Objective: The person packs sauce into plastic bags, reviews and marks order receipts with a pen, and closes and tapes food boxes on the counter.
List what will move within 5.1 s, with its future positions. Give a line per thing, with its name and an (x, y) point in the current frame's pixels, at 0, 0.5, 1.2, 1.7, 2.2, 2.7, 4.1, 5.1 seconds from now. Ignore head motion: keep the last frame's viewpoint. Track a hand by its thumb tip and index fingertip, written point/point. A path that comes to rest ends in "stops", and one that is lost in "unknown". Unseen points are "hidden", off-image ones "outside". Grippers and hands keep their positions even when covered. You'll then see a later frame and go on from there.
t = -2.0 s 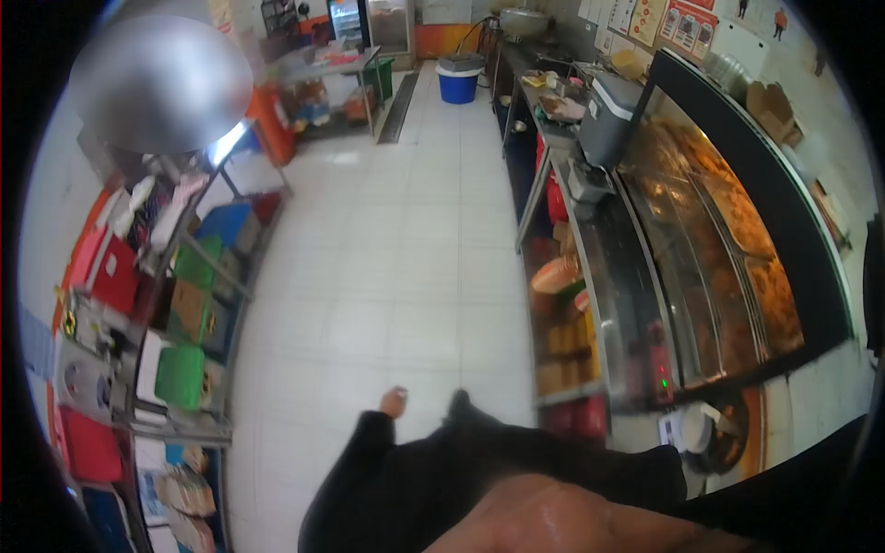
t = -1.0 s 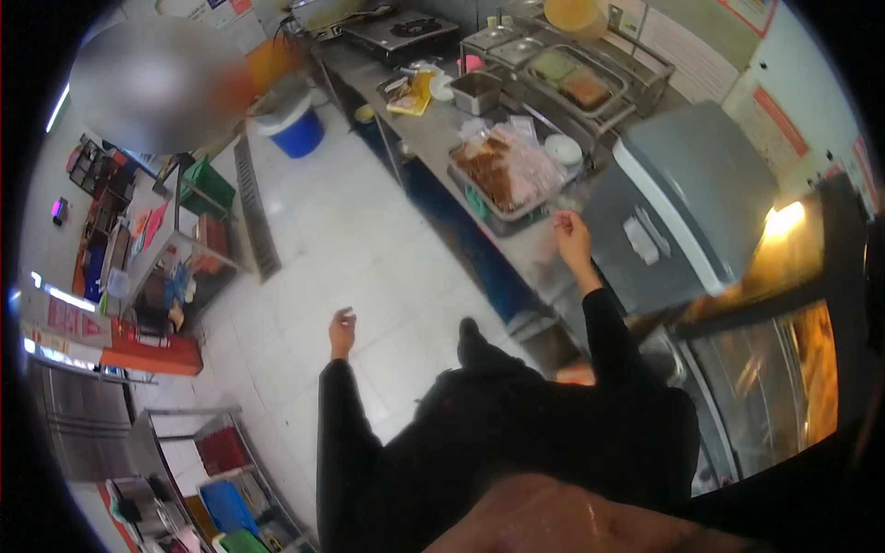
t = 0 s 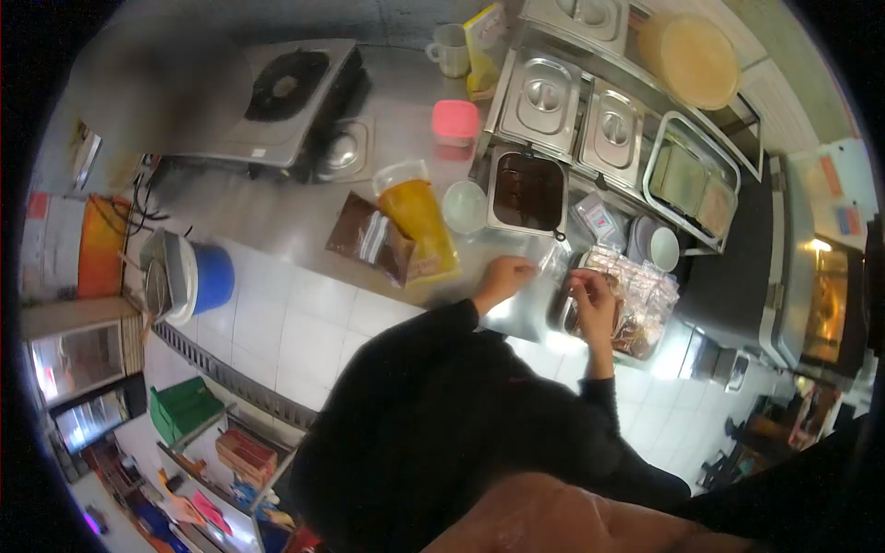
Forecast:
small clear plastic sauce bag: (552, 265) (561, 314) (564, 339) (575, 336) (601, 346) (605, 361) (322, 206) (378, 206)
rectangular steel pan lid: (541, 100) (541, 100) (541, 100) (541, 100) (541, 100) (541, 100) (545, 100) (503, 302)
left hand: (537, 269)/(532, 269) (569, 329)/(566, 318) (571, 362)/(571, 344) (572, 335)/(561, 330) (599, 340)/(597, 342) (602, 356)/(604, 348) (347, 209)/(336, 186) (399, 209)/(394, 191)
right hand: (572, 282)/(573, 275) (575, 322)/(580, 320) (576, 346)/(578, 347) (585, 336)/(583, 341) (610, 343)/(616, 347) (625, 363)/(623, 368) (536, 92)/(557, 79) (533, 150)/(544, 129)

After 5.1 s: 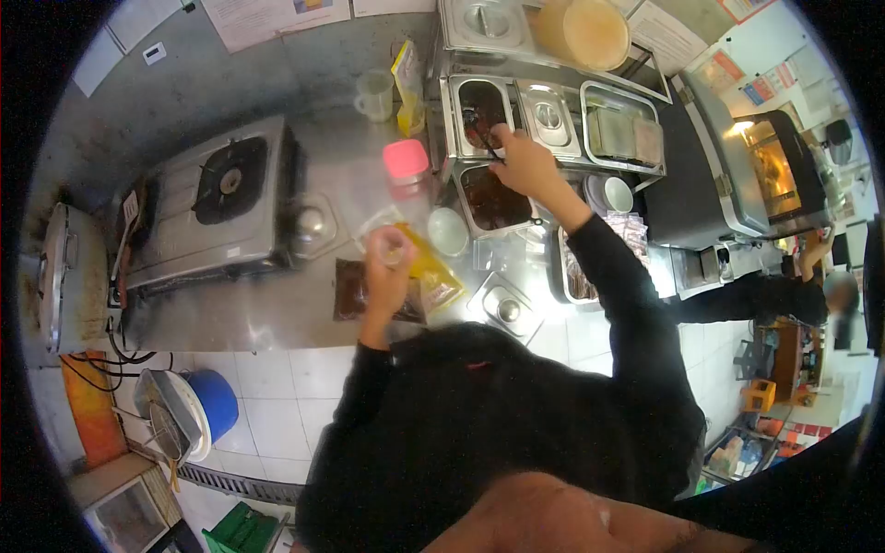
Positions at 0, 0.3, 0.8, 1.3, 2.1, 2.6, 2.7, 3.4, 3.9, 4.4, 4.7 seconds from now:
small clear plastic sauce bag: (391, 253) (386, 261) (396, 233) (400, 229) (400, 230) (402, 228) (402, 228) (401, 227) (411, 215) (483, 109) (495, 96)
black long-handled spoon: (485, 141) (480, 112) (495, 109) (499, 126) (507, 137) (511, 137) (510, 144) (504, 152) (507, 149) (532, 91) (530, 99)
left hand: (412, 249)/(399, 235) (404, 255)/(390, 242) (414, 230)/(401, 220) (418, 226)/(407, 217) (420, 229)/(407, 219) (425, 228)/(410, 218) (424, 228)/(410, 217) (420, 229)/(407, 217) (426, 218)/(412, 203) (497, 118)/(474, 107) (507, 107)/(484, 94)
right hand: (500, 158)/(502, 137) (496, 116)/(500, 115) (512, 107)/(515, 110) (518, 122)/(517, 126) (535, 141)/(531, 138) (545, 149)/(544, 145) (542, 157)/(541, 153) (525, 171)/(521, 170) (529, 167)/(528, 164) (563, 114)/(558, 109) (565, 120)/(561, 114)

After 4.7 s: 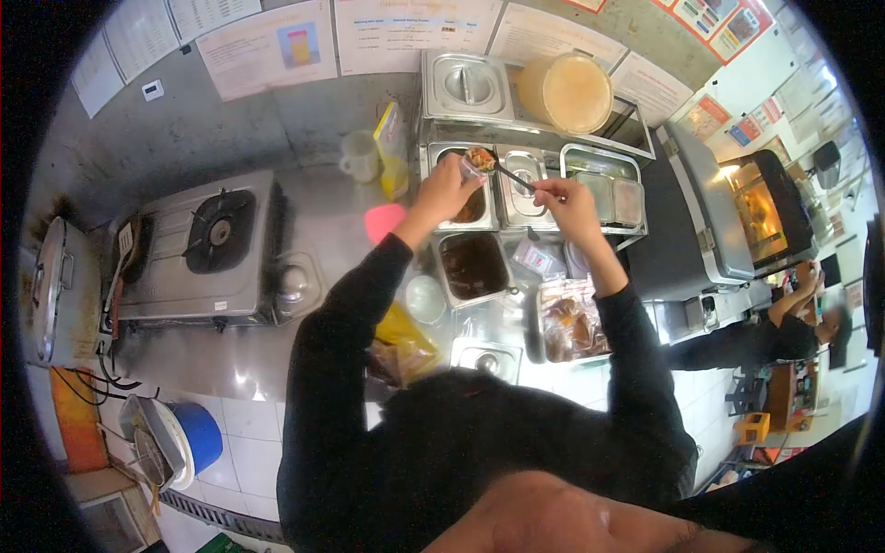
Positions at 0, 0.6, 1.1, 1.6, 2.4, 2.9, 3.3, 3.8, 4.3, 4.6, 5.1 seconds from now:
small clear plastic sauce bag: (472, 169) (475, 158) (475, 159) (464, 185) (425, 195) (404, 296) (358, 316) (363, 343) (527, 385) (643, 458) (678, 476)
rectangular steel pan lid: (487, 362) (487, 362) (487, 362) (487, 362) (487, 362) (485, 361) (533, 280) (462, 176) (469, 179) stops
black long-handled spoon: (506, 171) (500, 148) (516, 144) (514, 166) (458, 223) (458, 223) (458, 223) (458, 223) hidden hidden hidden
left hand: (483, 181)/(461, 166) (490, 171)/(473, 143) (485, 171)/(473, 152) (471, 192)/(447, 131) (438, 201)/(401, 163) (420, 301)/(385, 257) (377, 318)/(339, 278) (380, 339)/(338, 301) (533, 385)/(525, 338) (640, 464)/(660, 435) (680, 468)/(677, 465)
right hand: (539, 195)/(536, 188) (537, 146)/(530, 144) (563, 145)/(558, 140) (551, 171)/(547, 167) (511, 321)/(509, 317) (519, 365)/(524, 366) (578, 299)/(578, 273) (473, 218)/(461, 200) (545, 383)/(535, 380) (646, 464)/(640, 458) (684, 482)/(682, 479)

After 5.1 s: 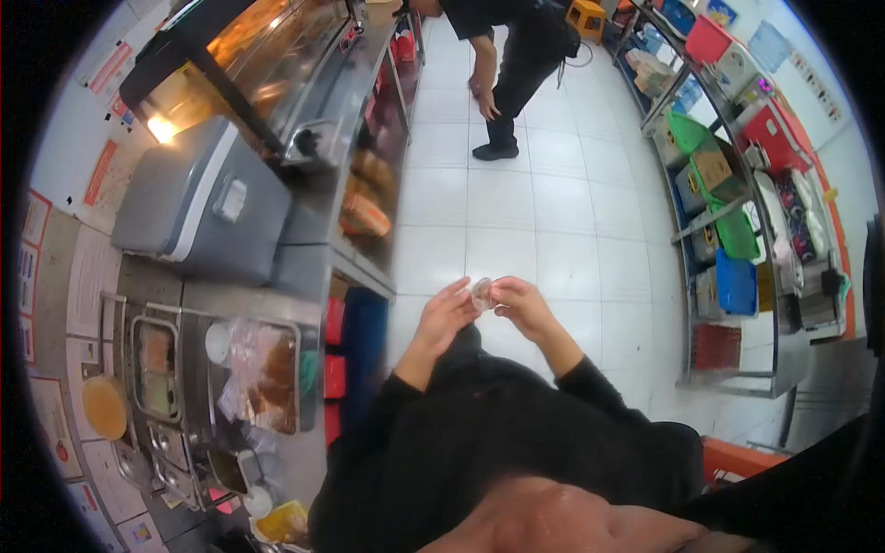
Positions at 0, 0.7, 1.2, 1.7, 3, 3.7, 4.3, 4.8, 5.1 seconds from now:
small clear plastic sauce bag: (483, 294) (635, 139) (636, 49) (638, 31) outside outside outside hidden hidden
left hand: (464, 293)/(471, 280) (631, 136)/(638, 131) (639, 42)/(640, 41) (643, 18)/(643, 9) outside outside outside outside outside
right hand: (496, 290)/(492, 288) (639, 145)/(639, 147) (638, 55)/(636, 58) (643, 31)/(640, 31) outside outside outside outside outside

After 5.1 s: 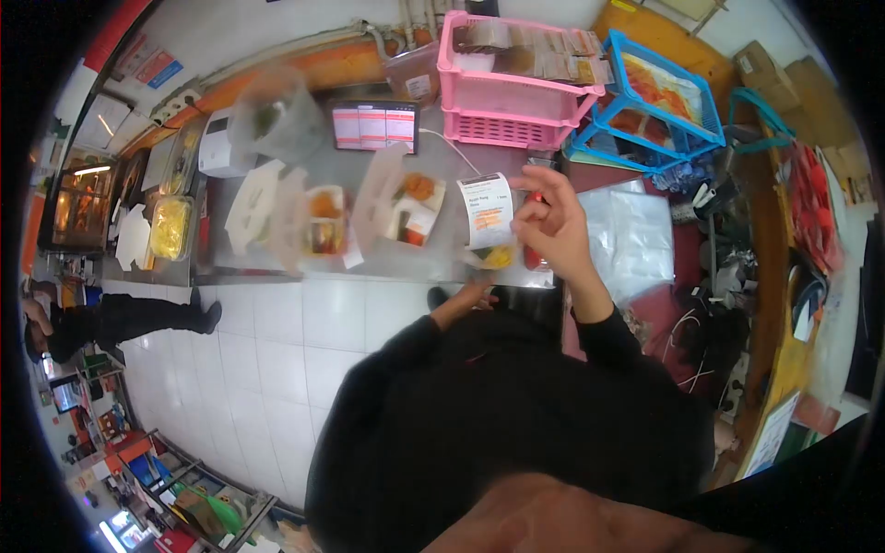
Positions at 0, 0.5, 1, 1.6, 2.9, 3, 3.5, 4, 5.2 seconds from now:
red cardboard food box: (491, 246) (466, 242) (444, 252) (447, 250) (429, 252) (428, 252) (445, 252) (448, 251) (442, 258)
white receipt with orange highlights: (487, 212) (518, 252) (500, 252) (501, 260) hidden hidden (479, 190) stops
left hand: (491, 276)/(483, 277) (459, 262)/(454, 257) (415, 260)/(421, 264) (422, 263)/(425, 264) (380, 246)/(364, 242) (392, 247)/(381, 244) (420, 263)/(412, 256) (413, 248)/(416, 253) (434, 281)/(447, 248)
right hand: (516, 226)/(526, 171) (555, 268)/(575, 214) (538, 268)/(548, 220) (535, 272)/(545, 231) (446, 192)/(451, 183) (445, 207)/(450, 203) (461, 245)/(464, 227) (471, 240)/(477, 231) (466, 278)/(443, 237)

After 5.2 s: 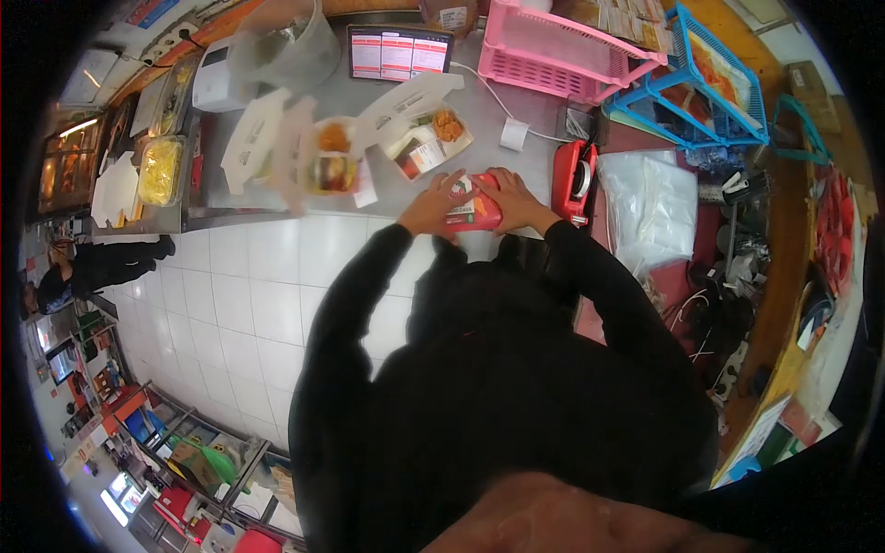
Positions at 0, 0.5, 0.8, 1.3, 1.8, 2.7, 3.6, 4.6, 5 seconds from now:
red cardboard food box: (470, 203) (475, 201) (490, 198) (496, 198) (524, 186) (489, 189) (480, 192) stops
white receipt with orange highlights: (514, 134) (514, 134) (514, 134) (514, 134) (514, 134) (517, 132) (529, 213) (527, 165) (477, 200)
left hand: (459, 228)/(478, 193) (463, 234)/(478, 198) (477, 228)/(487, 172) (476, 226)/(487, 174) (511, 221)/(501, 161) (486, 220)/(469, 170) (511, 215)/(534, 193) (506, 193)/(514, 160) (476, 222)/(480, 197)
right hand: (493, 227)/(473, 180) (488, 230)/(481, 194) (526, 209)/(534, 190) (582, 223)/(580, 230) (520, 216)/(526, 229) (535, 112)/(524, 118) (555, 184)/(559, 187) (575, 230)/(577, 239) (550, 238)/(553, 243)

